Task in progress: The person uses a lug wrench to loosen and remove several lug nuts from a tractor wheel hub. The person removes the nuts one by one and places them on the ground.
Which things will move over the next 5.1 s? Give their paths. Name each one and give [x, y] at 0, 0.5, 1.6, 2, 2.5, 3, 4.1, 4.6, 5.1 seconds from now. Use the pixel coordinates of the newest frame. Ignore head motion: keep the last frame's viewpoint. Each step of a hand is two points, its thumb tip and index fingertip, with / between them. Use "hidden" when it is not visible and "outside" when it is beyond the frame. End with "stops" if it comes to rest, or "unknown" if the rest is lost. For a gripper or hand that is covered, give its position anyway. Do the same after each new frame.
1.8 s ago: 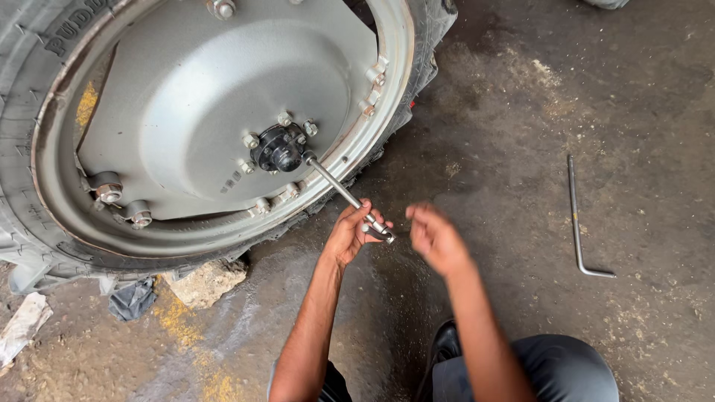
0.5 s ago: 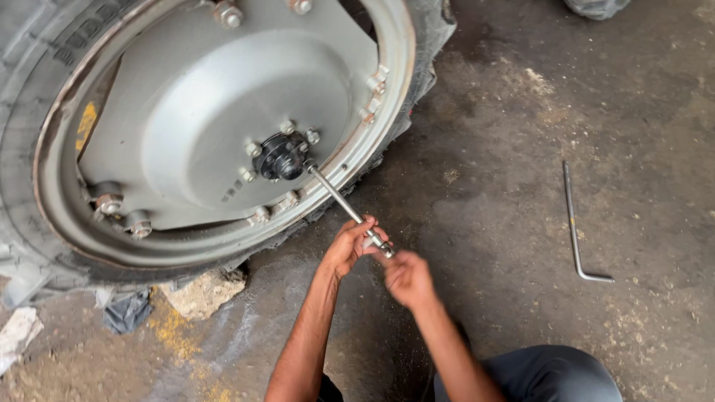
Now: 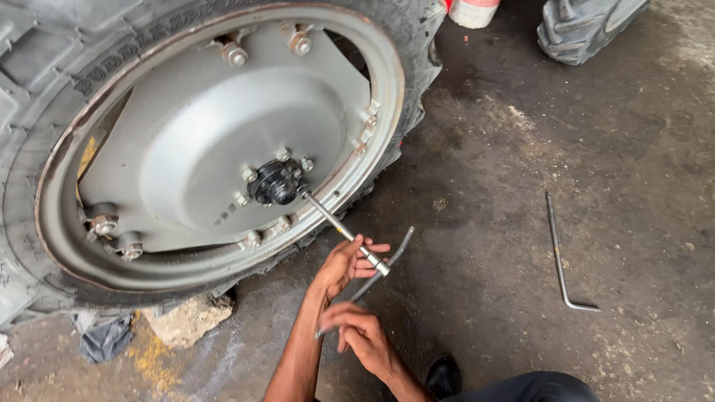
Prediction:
steel T-handle lug wrench: [352, 238] [349, 242] [341, 258] [353, 265] [335, 251] [341, 249] [325, 254] [338, 286] [314, 278]
left hand: [357, 234]/[370, 243] [354, 242]/[360, 246] [347, 248]/[356, 248] [343, 248]/[354, 247] [338, 241]/[354, 245] [341, 241]/[355, 243] [338, 258]/[347, 263] [330, 265]/[347, 265] [305, 254]/[322, 250]
right hand: [346, 332]/[328, 324] [403, 235]/[398, 226] [346, 333]/[334, 329] [419, 249]/[417, 241] [382, 286]/[367, 269] [355, 336]/[340, 337] [371, 286]/[358, 285] [438, 260]/[404, 273] [421, 253]/[392, 269]

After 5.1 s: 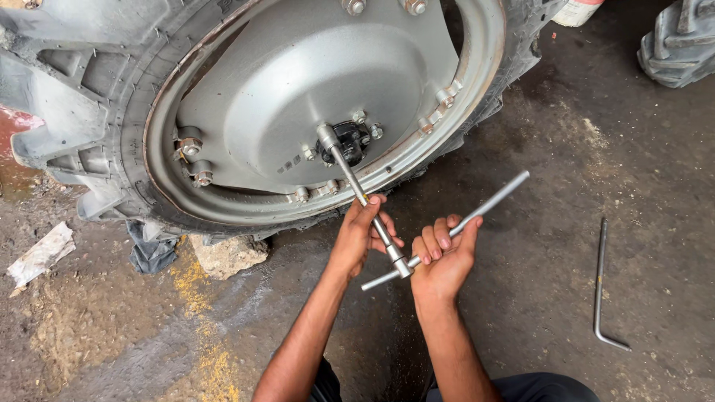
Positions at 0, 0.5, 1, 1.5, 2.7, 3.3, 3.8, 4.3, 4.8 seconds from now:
steel T-handle lug wrench: [374, 220] [372, 222] [371, 220] [375, 220] [363, 226] [352, 218] [367, 221] [361, 206] [351, 216]
left hand: [371, 198]/[383, 200] [394, 229]/[394, 243] [392, 236]/[393, 257] [396, 239]/[397, 258] [369, 246]/[384, 252] [355, 219]/[385, 217] [386, 324]/[383, 326] [369, 251]/[365, 249] [433, 221]/[442, 211]
right hand: [481, 220]/[451, 227] [465, 222]/[436, 232] [572, 193]/[516, 167] [572, 137]/[545, 132] [237, 308]/[247, 311] [406, 232]/[413, 215] [408, 222]/[400, 232] [390, 218]/[369, 223] [318, 286]/[328, 268]

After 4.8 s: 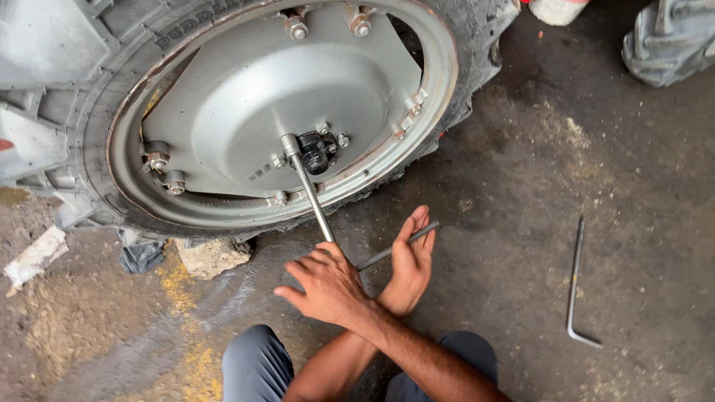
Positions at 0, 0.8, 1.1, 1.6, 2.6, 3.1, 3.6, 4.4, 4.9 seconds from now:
steel T-handle lug wrench: [321, 218] [324, 220] [322, 224] [325, 222] [338, 223] [339, 216] [335, 212] [335, 234] [337, 215]
left hand: [407, 221]/[418, 211] [345, 271]/[346, 252] [351, 280]/[317, 285] [348, 292]/[335, 287] [303, 292]/[307, 286] [361, 261]/[353, 250] [369, 276]/[370, 253] [344, 248]/[359, 258] [337, 225]/[353, 231]
right hand: [280, 289]/[292, 271] [422, 199]/[419, 200] [418, 215]/[414, 214] [412, 226]/[412, 228] [390, 227]/[388, 231] [362, 244]/[354, 242] [353, 240]/[344, 241] [268, 308]/[271, 309] [371, 219]/[367, 212]

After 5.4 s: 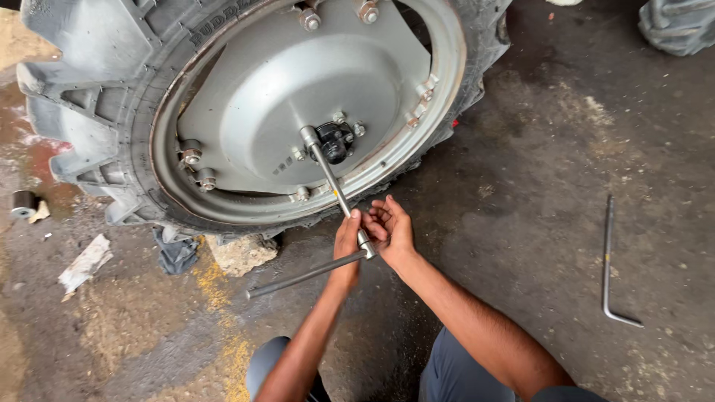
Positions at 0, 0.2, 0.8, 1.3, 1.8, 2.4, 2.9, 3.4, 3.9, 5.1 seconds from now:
steel T-handle lug wrench: [344, 207] [344, 212] [353, 204] [335, 219] [343, 214] [345, 212] [342, 217] [343, 207] [341, 206] [344, 216]
left hand: [353, 210]/[370, 220] [290, 206]/[326, 225] [332, 278]/[338, 266] [414, 228]/[419, 216] [411, 237]/[391, 204] [358, 265]/[355, 259] [382, 232]/[402, 218] [396, 231]/[378, 210] [380, 227]/[368, 207] [398, 226]/[404, 209]
right hand: [390, 199]/[377, 207] [392, 200]/[380, 208] [419, 184]/[405, 199] [280, 277]/[298, 274] [422, 200]/[413, 202] [440, 194]/[445, 207] [243, 301]/[252, 307] [268, 304]/[278, 291] [373, 200]/[364, 199] [271, 295]/[269, 286]

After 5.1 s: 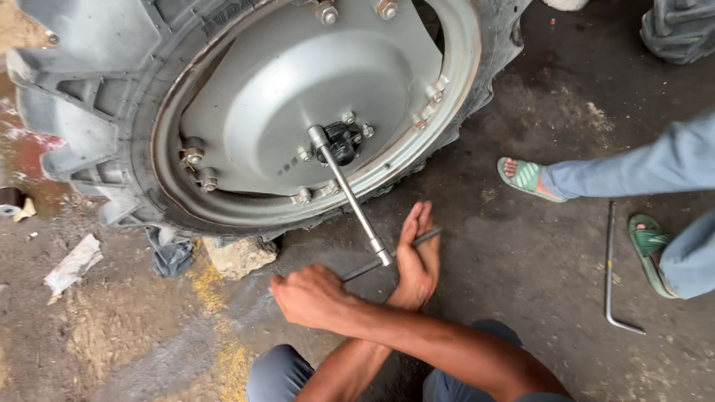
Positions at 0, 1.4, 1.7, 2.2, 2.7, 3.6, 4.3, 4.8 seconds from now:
steel T-handle lug wrench: [359, 212] [357, 207] [360, 195] [356, 196] [360, 200] [361, 196] [363, 202] [358, 197]
left hand: [413, 223]/[419, 206] [416, 215]/[421, 198] [421, 203]/[437, 192] [405, 271]/[399, 237] [413, 215]/[423, 194] [382, 275]/[356, 234] [421, 206]/[445, 195] [422, 278]/[421, 256]
right hand: [283, 292]/[281, 282] [275, 300]/[290, 282] [363, 212]/[366, 210] [446, 166]/[438, 172] [279, 294]/[292, 282] [464, 163]/[448, 175] [318, 261]/[314, 251] [456, 159]/[445, 167]

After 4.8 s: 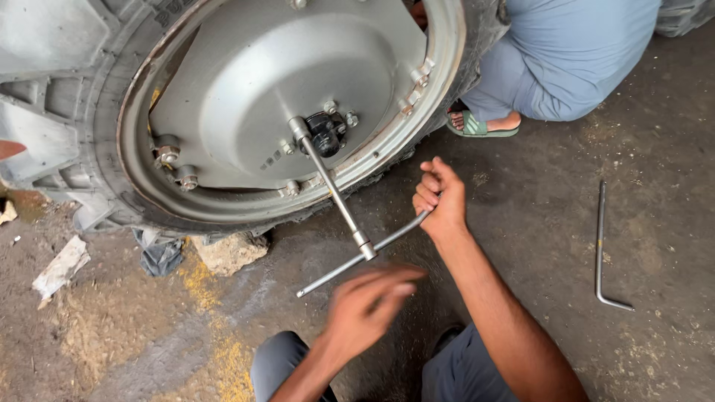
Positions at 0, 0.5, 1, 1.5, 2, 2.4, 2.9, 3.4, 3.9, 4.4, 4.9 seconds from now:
steel T-handle lug wrench: [341, 205] [343, 210] [343, 206] [353, 198] [339, 204] [345, 197] [344, 203] [345, 205] [350, 206] [351, 193] [352, 207]
left hand: [407, 286]/[406, 263] [404, 218]/[416, 207] [407, 203]/[437, 195] [418, 193]/[442, 186] [392, 216]/[408, 210] [357, 273]/[368, 281] [335, 278]/[346, 268] [339, 260]/[349, 246] [401, 211]/[397, 190] [415, 226]/[431, 228] [392, 238]/[383, 222]
right hand: [437, 161]/[427, 170] [253, 313]/[267, 299] [464, 171]/[467, 162] [339, 257]/[323, 249] [341, 243]/[328, 240] [421, 216]/[413, 211] [435, 191]/[423, 189] [443, 209]/[427, 218] [287, 295]/[299, 286] [425, 189]/[408, 195] [369, 233]/[365, 226]

